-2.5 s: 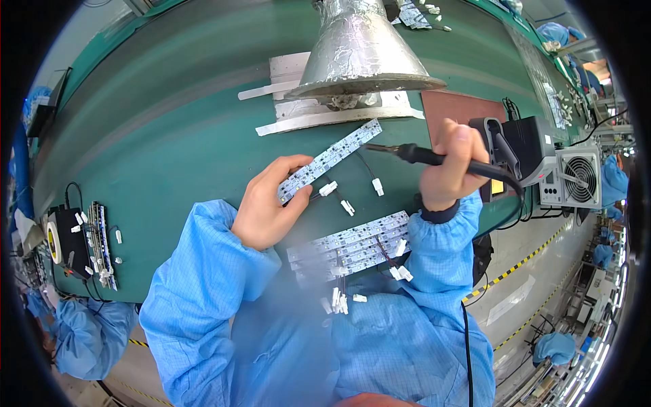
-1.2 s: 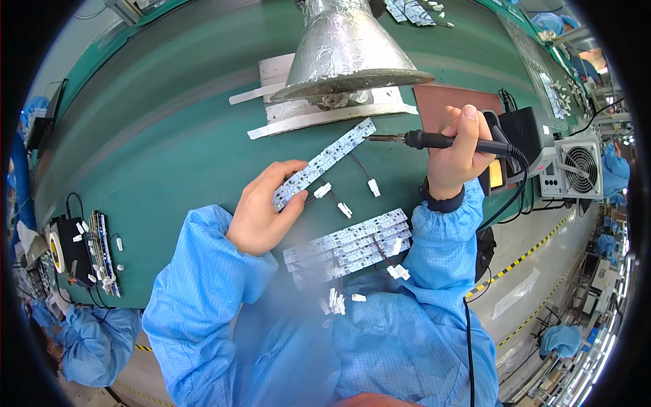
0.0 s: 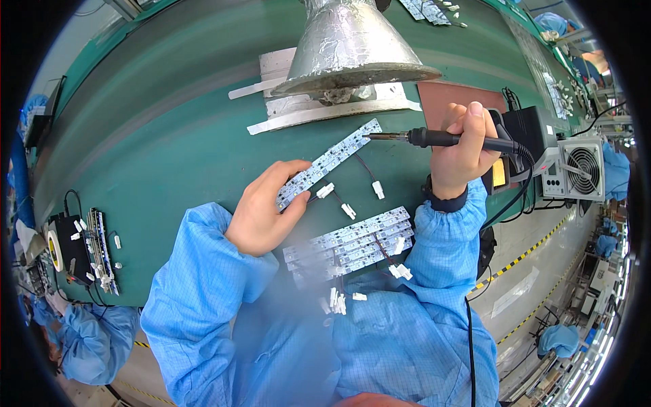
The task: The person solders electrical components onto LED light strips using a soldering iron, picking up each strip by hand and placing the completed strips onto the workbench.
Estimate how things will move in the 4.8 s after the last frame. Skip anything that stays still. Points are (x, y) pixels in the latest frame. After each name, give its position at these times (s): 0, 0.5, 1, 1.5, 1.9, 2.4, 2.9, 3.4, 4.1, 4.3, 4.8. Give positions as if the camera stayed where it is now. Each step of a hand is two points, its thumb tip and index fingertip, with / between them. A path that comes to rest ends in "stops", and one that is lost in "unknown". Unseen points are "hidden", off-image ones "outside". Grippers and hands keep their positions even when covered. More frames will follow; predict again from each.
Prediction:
black soldering iron: (446, 138) (445, 139) (444, 139) (444, 140) (454, 138) (448, 135) (447, 133) (446, 135) (465, 122) stops
white LED strip with connectors: (330, 161) (331, 162) (331, 162) (331, 163) (330, 163) (329, 163) (329, 163) (329, 163) (309, 157) (272, 155) (211, 143)
right hand: (475, 103)/(460, 133) (474, 104)/(460, 133) (475, 105)/(460, 132) (474, 106)/(459, 135) (482, 105)/(464, 127) (464, 99)/(448, 124) (462, 98)/(447, 123) (458, 101)/(446, 128) (491, 97)/(467, 115) (476, 95)/(455, 114) (481, 94)/(458, 114)

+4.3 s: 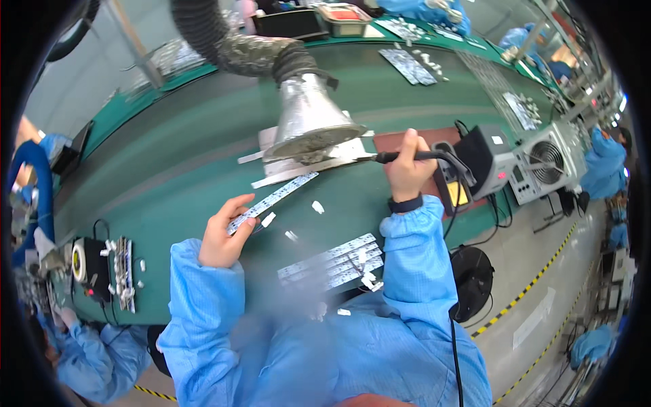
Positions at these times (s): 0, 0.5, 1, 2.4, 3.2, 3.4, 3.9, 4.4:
white LED strip with connectors: (272, 199) (229, 189) stops
bundle of wired LED strips: (124, 274) (124, 274) (124, 274) hidden hidden hidden (316, 170) (331, 200)
left hand: (252, 220)/(253, 199) (242, 240)/(227, 212) (175, 284)/(152, 272) (137, 270)/(131, 262) (150, 247)/(147, 240) (161, 235)/(157, 230) (282, 176)/(284, 168) (306, 211)/(308, 199)
right hand: (412, 131)/(401, 151) (414, 129)/(403, 151) (414, 129)/(405, 150) (403, 133)/(398, 156) (399, 129)/(394, 150) (399, 129)/(394, 151) (414, 126)/(406, 148) (420, 126)/(407, 147)

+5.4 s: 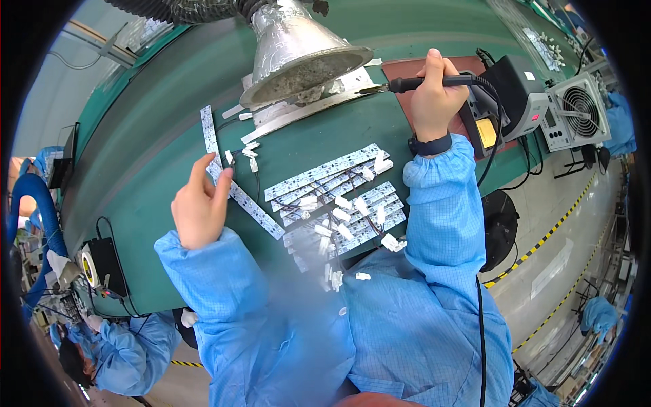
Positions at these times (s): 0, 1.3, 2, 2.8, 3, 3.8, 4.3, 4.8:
black soldering iron: (422, 82) (422, 82) (420, 84) (352, 147) (340, 160) (333, 161) (340, 160) (376, 128)
white LED strip with connectors: (247, 202) (315, 150) (314, 164) (287, 147) stops
left hand: (235, 180)/(217, 159) (296, 189)/(301, 159) (294, 190)/(292, 166) (280, 170)/(269, 151) stops
right hand: (433, 52)/(419, 76) (434, 53)/(419, 77) (431, 53)/(417, 77) (369, 119)/(370, 137) (345, 135)/(357, 149) (334, 139)/(354, 150) (343, 129)/(360, 145) (380, 93)/(388, 123)

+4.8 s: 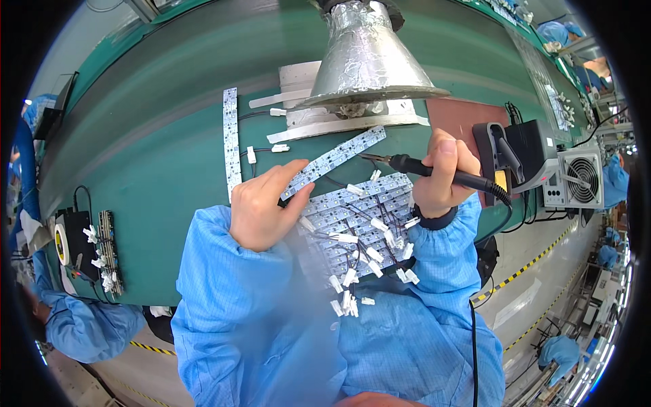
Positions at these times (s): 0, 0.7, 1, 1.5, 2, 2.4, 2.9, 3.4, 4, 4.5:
black soldering iron: (427, 170) (424, 167) (425, 167) (442, 151) (435, 148) (435, 147) (433, 148) (448, 139) stops
white LED strip with connectors: (328, 162) (327, 163) (327, 162) (304, 166) (304, 166) (302, 166) (300, 165) (279, 186) (273, 188) (290, 196)
left hand: (306, 187)/(304, 163) (308, 188)/(304, 163) (307, 188)/(302, 163) (286, 192)/(284, 168) (284, 191)/(282, 168) (283, 192)/(281, 168) (280, 193)/(278, 169) (270, 218)/(265, 186) (322, 169)/(323, 157) (333, 174)/(334, 163)
right hand: (445, 140)/(436, 166) (438, 135)/(431, 164) (438, 133)/(426, 157) (456, 120)/(440, 138) (448, 118)/(434, 139) (447, 116)/(433, 142) (447, 115)/(433, 141) (466, 111)/(447, 133) stops

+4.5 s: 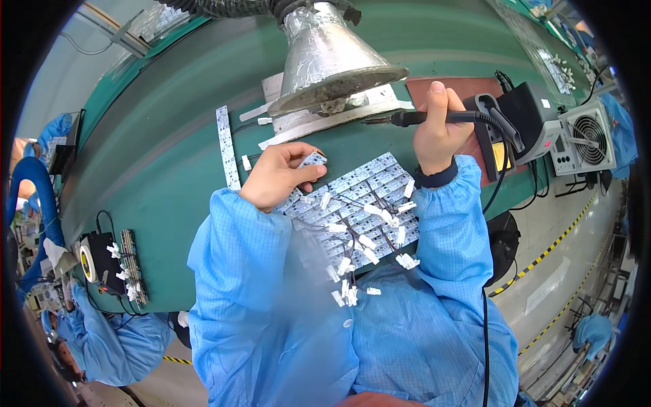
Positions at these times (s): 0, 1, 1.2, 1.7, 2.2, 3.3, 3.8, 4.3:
black soldering iron: (424, 117) (424, 116) (424, 116) (428, 116) (429, 116) (444, 106) (429, 94) (426, 94)
white LED strip with connectors: (291, 197) (307, 185) (311, 192) (271, 207) stops
short LED strip piece: (313, 161) (331, 170) (332, 178) (220, 139) (208, 144) (219, 122) (233, 105) (233, 100)
left hand: (323, 170)/(324, 160) (330, 178)/(334, 166) (330, 183)/(336, 172) (238, 142)/(231, 125) (216, 146)/(209, 132) (221, 129)/(211, 123) (238, 118)/(227, 117) (242, 111)/(231, 111)
right hand: (437, 83)/(424, 109) (436, 83)/(423, 109) (436, 83)/(423, 109) (440, 83)/(427, 110) (437, 84)/(428, 109) (453, 87)/(451, 77) (437, 69)/(435, 69) (443, 71)/(437, 72)

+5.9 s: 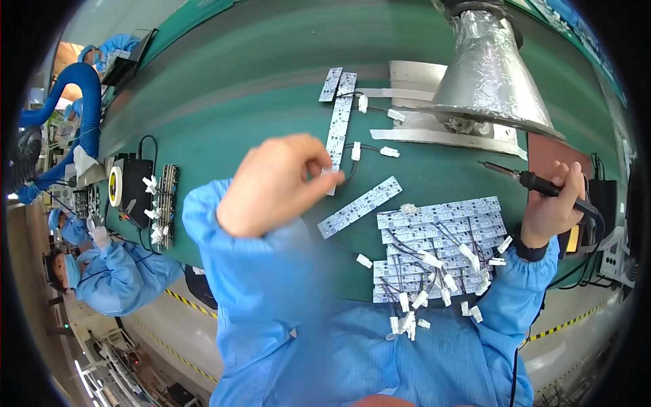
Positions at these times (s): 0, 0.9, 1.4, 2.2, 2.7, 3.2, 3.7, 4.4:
black soldering iron: (549, 188) (545, 186) (554, 194) (532, 163) (536, 165) (541, 159) (538, 159) (553, 189)
white LED strip with connectors: (360, 207) (315, 147) (336, 120) (336, 138) stops
left hand: (334, 169)/(321, 163) (315, 151)/(308, 137) (316, 150)/(311, 134) (307, 140)/(298, 125) (309, 144)/(300, 126) (321, 131)/(314, 117) (358, 132)/(355, 120) (409, 210)/(409, 193)
right hand: (574, 165)/(560, 179) (570, 162)/(551, 178) (562, 164)/(548, 167) (543, 138)/(524, 156) (544, 138)/(525, 152) (555, 137)/(537, 158) (547, 139)/(532, 155) (571, 162)/(554, 178)

